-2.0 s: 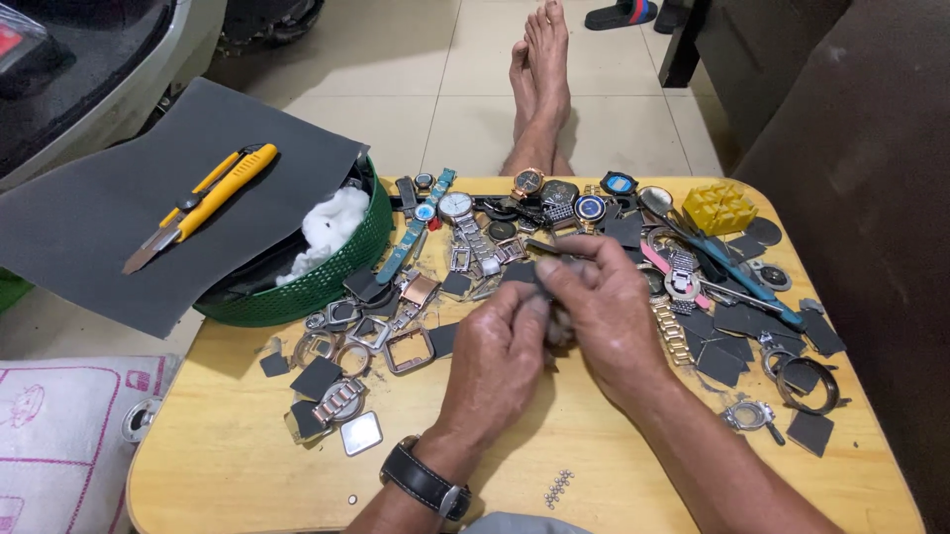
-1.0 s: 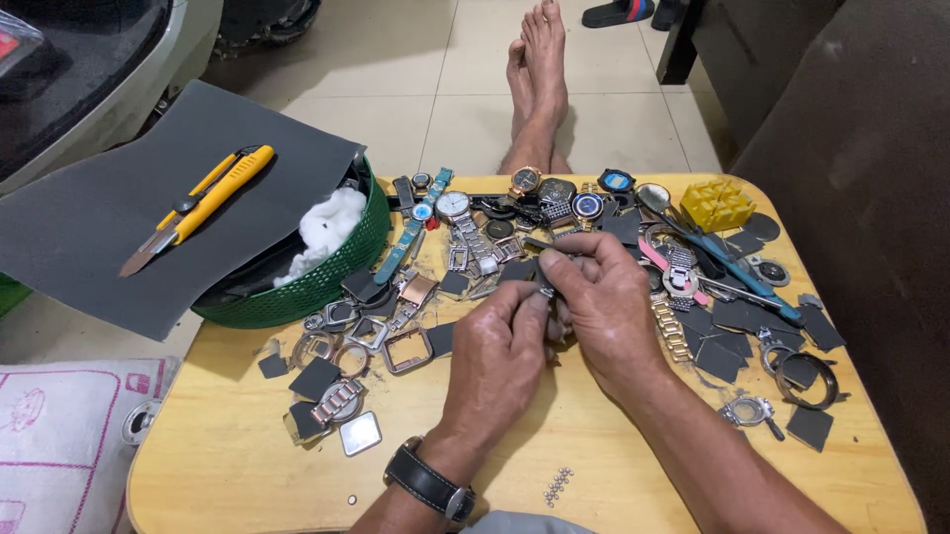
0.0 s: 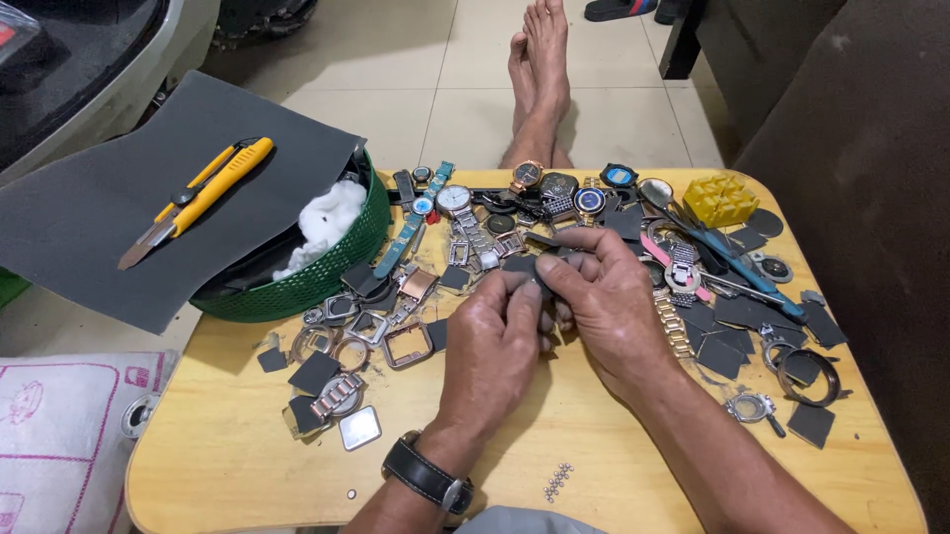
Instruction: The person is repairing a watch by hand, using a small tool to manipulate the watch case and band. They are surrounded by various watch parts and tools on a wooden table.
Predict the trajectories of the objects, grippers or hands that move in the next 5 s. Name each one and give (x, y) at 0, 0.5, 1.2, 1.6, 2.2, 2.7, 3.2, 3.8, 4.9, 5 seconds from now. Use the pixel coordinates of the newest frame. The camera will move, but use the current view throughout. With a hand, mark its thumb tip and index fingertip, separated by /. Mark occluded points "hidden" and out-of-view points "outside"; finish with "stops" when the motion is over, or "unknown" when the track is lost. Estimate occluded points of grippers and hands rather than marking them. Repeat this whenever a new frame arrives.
silver metal watch band: (546, 312) (547, 322) hidden hidden (543, 290) (544, 290) (544, 290) (556, 289) stops
small dark sandpaper piece: (542, 276) (539, 275) (542, 277) (521, 276) (542, 272) (538, 277) (537, 274) (555, 261) (546, 269) (541, 276)
left hand: (525, 288)/(546, 291) (523, 292)/(546, 295) (527, 296)/(549, 300) (519, 298)/(543, 305) (533, 298)/(551, 293) (532, 293)/(550, 295) (535, 293)/(556, 299) (546, 306)/(559, 312) (550, 303)/(559, 308) (533, 297)/(553, 302)
right hand: (541, 260)/(559, 239) (538, 260)/(556, 237) (544, 265)/(563, 242) (525, 276)/(550, 240) (545, 256)/(559, 234) (540, 260)/(556, 239) (535, 258)/(560, 234) (567, 250)/(571, 235) (554, 261)/(559, 235) (536, 263)/(559, 238)

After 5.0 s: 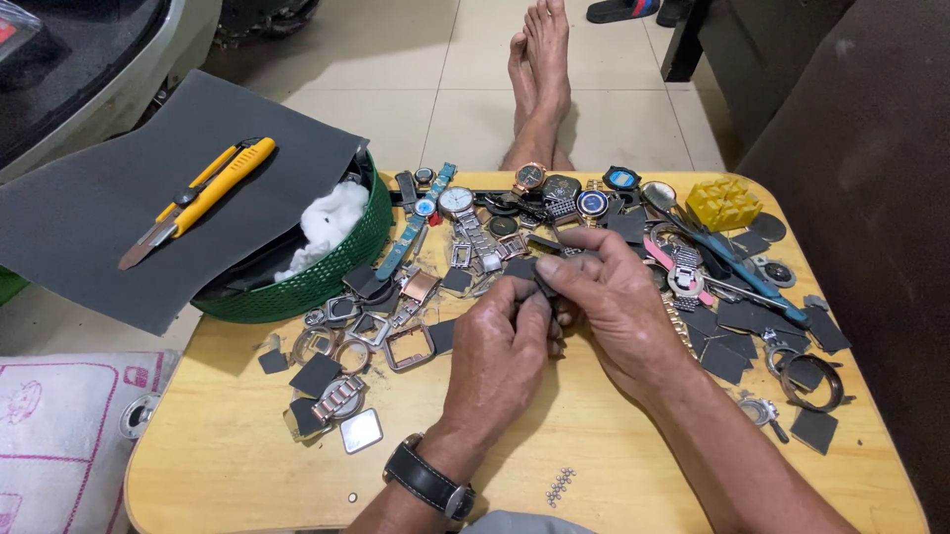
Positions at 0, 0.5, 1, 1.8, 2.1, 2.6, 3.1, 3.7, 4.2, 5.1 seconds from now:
silver metal watch band: (556, 293) (555, 292) (554, 295) (564, 286) (521, 269) (517, 266) (525, 273) (541, 284) hidden hidden
small dark sandpaper piece: (543, 279) (553, 270) (546, 275) (569, 258) (554, 282) (534, 291) (553, 300) (559, 289) (542, 281) (537, 278)
left hand: (535, 299)/(556, 305) (544, 303)/(564, 300) (538, 304)/(560, 308) (556, 307)/(571, 308) (519, 282)/(535, 283) (519, 277)/(538, 270) (517, 277)/(545, 283) (534, 297)/(552, 307) (534, 301)/(555, 302) (526, 298)/(551, 296)
right hand: (539, 265)/(562, 240) (553, 252)/(568, 238) (544, 258)/(561, 243) (572, 244)/(578, 238) (560, 250)/(571, 239) (526, 276)/(530, 258) (548, 290)/(536, 263) (559, 269)/(563, 239) (534, 268)/(556, 234) (535, 270)/(553, 238)

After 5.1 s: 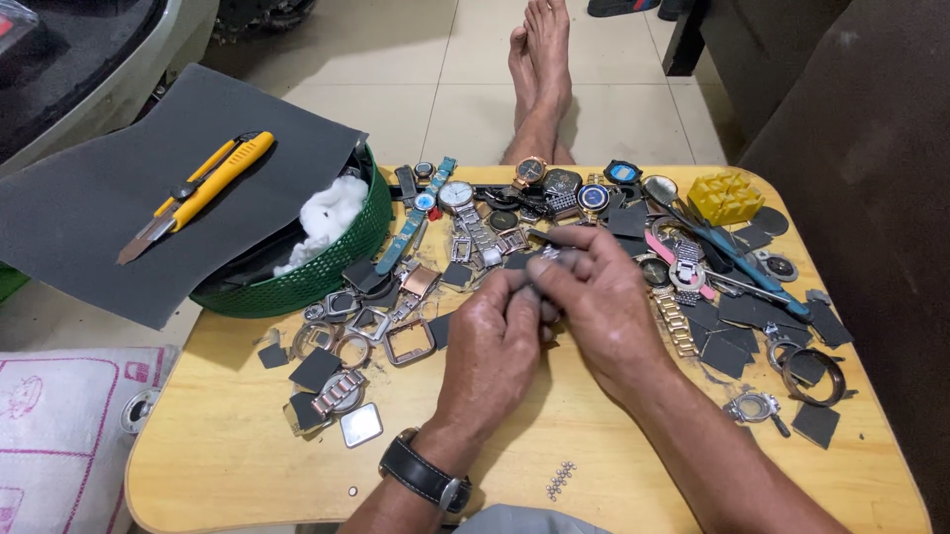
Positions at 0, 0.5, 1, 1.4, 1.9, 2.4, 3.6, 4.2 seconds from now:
small dark sandpaper piece: (536, 273) (550, 269) (549, 264) (534, 267) (563, 269) (523, 263) (537, 264) (534, 265)
left hand: (525, 293)/(550, 291) (533, 296)/(550, 287) (546, 300)/(541, 281) (531, 288)/(538, 295) (509, 285)/(527, 285) (516, 281)/(534, 273) (526, 288)/(540, 280) (530, 289)/(545, 283)
right hand: (534, 265)/(553, 233) (553, 246)/(568, 228) (554, 248)/(563, 240) (538, 256)/(546, 251) (567, 234)/(567, 240) (529, 257)/(534, 259) (534, 261)/(551, 242) (531, 259)/(548, 237)

